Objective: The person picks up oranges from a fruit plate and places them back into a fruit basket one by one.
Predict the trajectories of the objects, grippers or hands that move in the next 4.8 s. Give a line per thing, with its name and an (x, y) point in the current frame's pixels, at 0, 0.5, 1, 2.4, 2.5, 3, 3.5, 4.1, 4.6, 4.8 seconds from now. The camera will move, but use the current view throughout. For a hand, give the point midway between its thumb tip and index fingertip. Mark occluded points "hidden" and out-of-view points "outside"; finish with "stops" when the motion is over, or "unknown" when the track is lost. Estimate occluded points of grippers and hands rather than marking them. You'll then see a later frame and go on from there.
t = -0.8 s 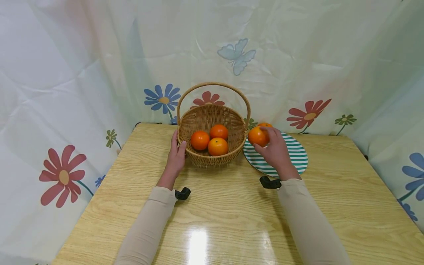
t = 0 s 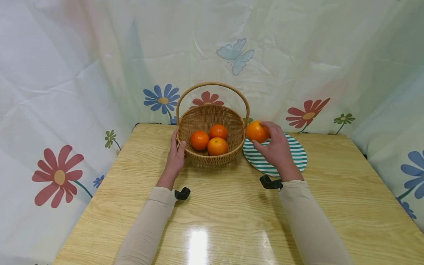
yellowish orange: (257, 132) (253, 130) (247, 129) (231, 138) stops
right hand: (266, 133) (262, 131) (256, 131) (245, 134) (246, 135) (248, 136) (253, 135) (257, 133) (262, 133) (263, 133)

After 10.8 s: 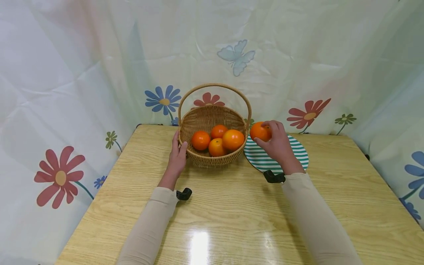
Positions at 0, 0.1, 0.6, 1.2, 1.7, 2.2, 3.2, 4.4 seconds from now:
deep-colored orange: (261, 132) (260, 132) (259, 130) (254, 129) (247, 129) (239, 130) (223, 134) (198, 147)
right hand: (268, 133) (268, 133) (267, 132) (262, 131) (255, 131) (247, 132) (231, 137) (231, 142)

